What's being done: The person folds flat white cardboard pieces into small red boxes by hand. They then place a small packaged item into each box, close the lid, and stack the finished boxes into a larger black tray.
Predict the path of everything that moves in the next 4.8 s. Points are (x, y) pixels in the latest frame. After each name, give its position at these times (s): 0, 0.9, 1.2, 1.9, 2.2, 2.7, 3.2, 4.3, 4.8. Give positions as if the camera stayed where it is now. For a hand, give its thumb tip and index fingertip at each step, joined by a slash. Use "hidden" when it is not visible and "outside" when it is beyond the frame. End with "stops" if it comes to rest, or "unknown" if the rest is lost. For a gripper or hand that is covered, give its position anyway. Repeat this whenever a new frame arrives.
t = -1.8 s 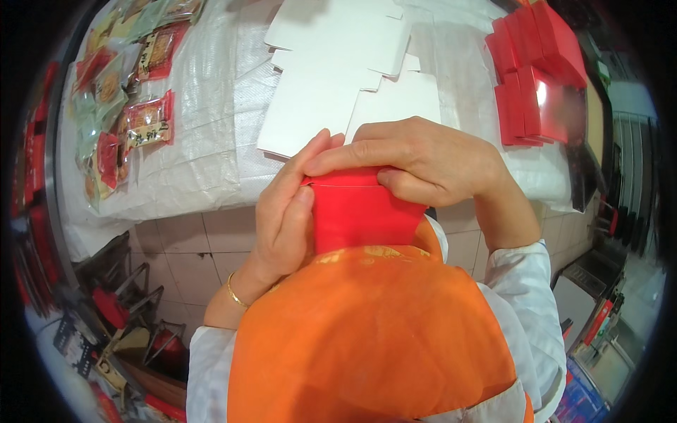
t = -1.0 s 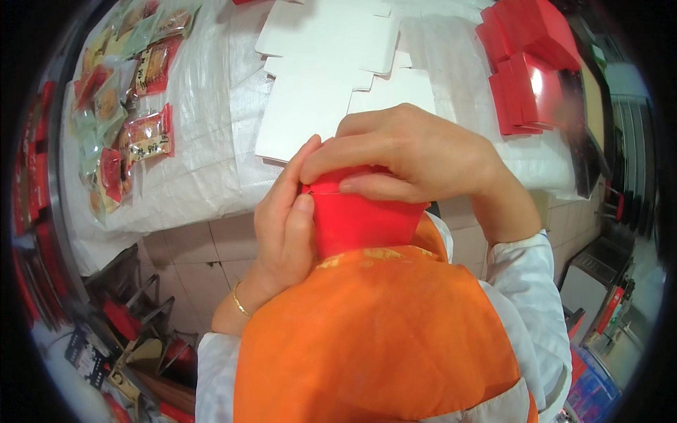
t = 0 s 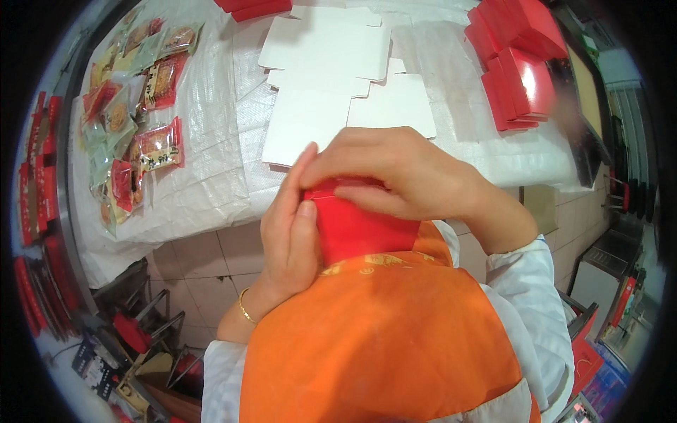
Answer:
red cardboard box: (362, 220) (380, 213) (388, 175) (533, 83) (540, 77) stops
left hand: (305, 204)/(311, 152) (343, 196)/(345, 173) (353, 149)/(346, 115) (331, 145)/(331, 118) (277, 150)/(274, 128) (289, 176)/(281, 141) (297, 171)/(281, 138) (300, 162)/(281, 132) (305, 166)/(287, 132)
right hand: (348, 192)/(324, 185) (402, 170)/(380, 165) (411, 173)/(432, 128) (564, 83)/(569, 78) (421, 93)/(418, 82) (339, 174)/(320, 129) (340, 170)/(322, 127) (338, 163)/(325, 125) (339, 151)/(329, 142)

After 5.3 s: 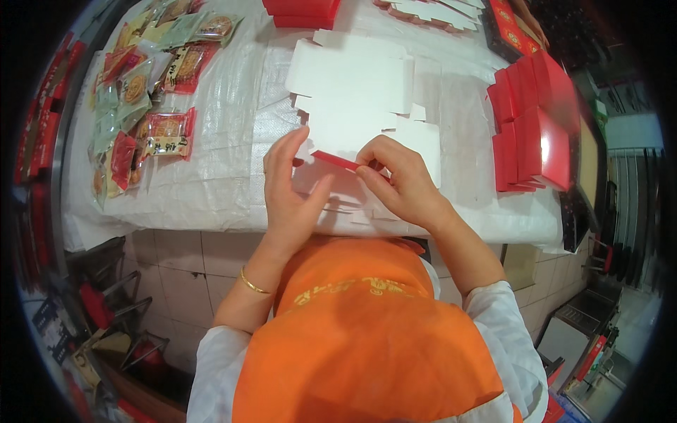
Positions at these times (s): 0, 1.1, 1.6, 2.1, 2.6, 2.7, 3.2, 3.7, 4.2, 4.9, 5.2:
red and white folding box: (349, 100) (352, 142) (355, 143) (348, 159) (351, 144) (344, 135) (345, 108) (347, 139) (341, 152) (370, 213) (371, 220)
left hand: (321, 177)/(313, 139) (329, 159)/(323, 149) (320, 171)/(322, 162) (322, 196)/(329, 184) (321, 178)/(326, 160) (321, 172)/(323, 153) (327, 152)/(322, 130) (328, 160)/(317, 118) (326, 208)/(336, 201) (352, 224)/(351, 184) (355, 221)/(347, 199)
right hand: (364, 173)/(364, 169) (371, 180)/(373, 173) (379, 195)/(372, 182) (387, 197)/(373, 183) (385, 175)/(377, 158) (382, 167)/(376, 154) (376, 151)/(378, 141) (374, 182)/(365, 161) (389, 101)/(388, 75) (385, 160)/(370, 151) (378, 156)/(366, 160)

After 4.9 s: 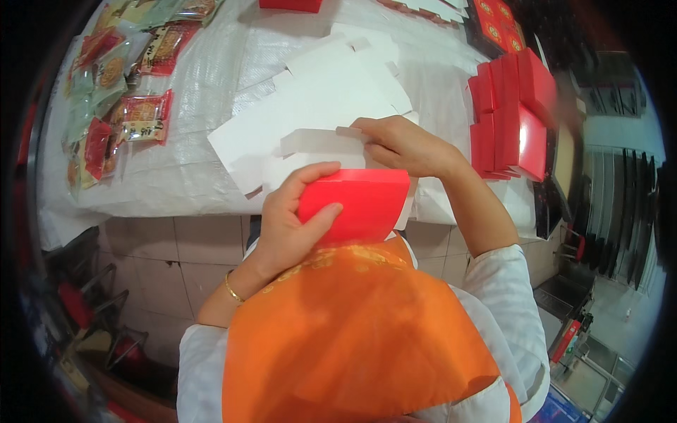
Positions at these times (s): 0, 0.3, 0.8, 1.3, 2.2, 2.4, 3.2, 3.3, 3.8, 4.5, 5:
red and white folding box: (349, 196) (352, 203) (326, 205) (322, 208) (321, 200) (322, 200) (316, 198) stops
left hand: (334, 207)/(334, 167) (338, 204)/(331, 182) (301, 203)/(290, 192) (306, 207)/(301, 194) (309, 192)/(301, 173) (311, 190)/(305, 173) (299, 191)/(298, 175) (297, 190)/(300, 176) (283, 183)/(306, 185) (280, 182)/(305, 183) (279, 177)/(302, 183)
right hand: (368, 145)/(353, 134) (362, 140)/(349, 144) (348, 171)/(327, 149) (352, 194)/(344, 182) (324, 175)/(322, 161) (316, 173)/(314, 163) (319, 167)/(300, 160) (319, 167)/(300, 159) (328, 166)/(301, 159) (327, 173)/(300, 160) (332, 181)/(297, 162)

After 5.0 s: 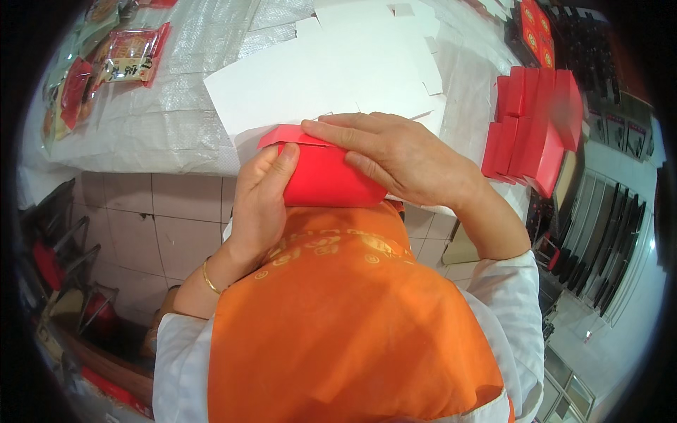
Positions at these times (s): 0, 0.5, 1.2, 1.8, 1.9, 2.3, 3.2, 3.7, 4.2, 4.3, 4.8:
red and white folding box: (330, 171) (327, 171) (365, 142) (369, 142) (373, 149) (377, 147) (385, 180) (383, 191) (370, 192) stops
left hand: (288, 140)/(315, 152) (282, 137)/(311, 146) (319, 84)/(318, 77) (304, 104)/(314, 71) (313, 99)/(328, 76) (336, 76)/(353, 71) (345, 102)/(366, 107) (355, 113)/(366, 112) (340, 125)/(354, 121) (339, 130)/(355, 125) (367, 134)/(374, 130)
right hand: (352, 155)/(314, 126) (355, 156)/(314, 122) (392, 126)/(374, 69) (432, 119)/(421, 80) (437, 114)/(419, 92) (440, 101)/(435, 85) (460, 133)/(426, 124) (449, 150)/(429, 135) (427, 159)/(412, 141) (425, 163)/(410, 144) (422, 154)/(405, 138)

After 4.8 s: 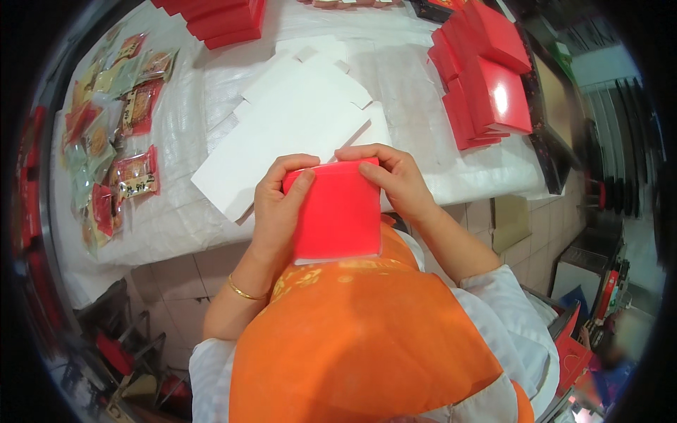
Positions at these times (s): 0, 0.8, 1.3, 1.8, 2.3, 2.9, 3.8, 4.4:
red and white folding box: (335, 211) (332, 213) (336, 214) (335, 215) (330, 217) (263, 138) (198, 241) (198, 223)
red and gold mooncake packet: (134, 176) (134, 176) (134, 176) (134, 176) (134, 176) (134, 176) (134, 178) (139, 119)
left hand: (309, 171)/(315, 164) (303, 179)/(307, 166) (327, 178)/(326, 168) (340, 175)/(342, 166) (302, 164)/(295, 147) (271, 177)/(252, 157) (182, 255)/(170, 252) (182, 230)/(170, 225)
right hand: (362, 163)/(343, 158) (355, 159)/(333, 161) (357, 158)/(331, 160) (357, 155)/(332, 157) (357, 176)/(337, 167) (307, 153)/(318, 117) (155, 176)/(132, 174) (146, 144)/(130, 114)

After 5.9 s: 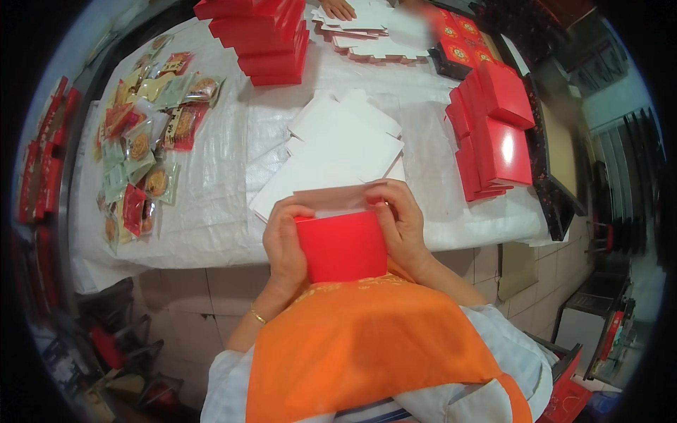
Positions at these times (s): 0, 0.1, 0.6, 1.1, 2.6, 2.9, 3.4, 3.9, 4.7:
red and white folding box: (341, 241) (343, 242) (342, 249) (342, 259) (346, 258) (351, 248) (512, 157) (517, 145) (512, 148)
flat white cardboard blank: (328, 153) (328, 153) (328, 153) (328, 153) (328, 153) (328, 153) (328, 153) (328, 153) (317, 170)
left hand: (299, 219)/(306, 208) (294, 216)/(302, 210) (302, 232)/(295, 209) (298, 234)/(312, 223) (324, 239)/(325, 225) (320, 222)/(322, 209) (453, 168)/(442, 129) (501, 193)/(486, 147) (268, 209)/(266, 200)
right hand: (380, 204)/(370, 193) (376, 204)/(369, 191) (379, 207)/(365, 198) (381, 221)/(365, 212) (374, 235)/(357, 227) (364, 223)/(372, 189) (529, 153)/(529, 136) (541, 158)/(551, 144) (340, 211)/(318, 174)

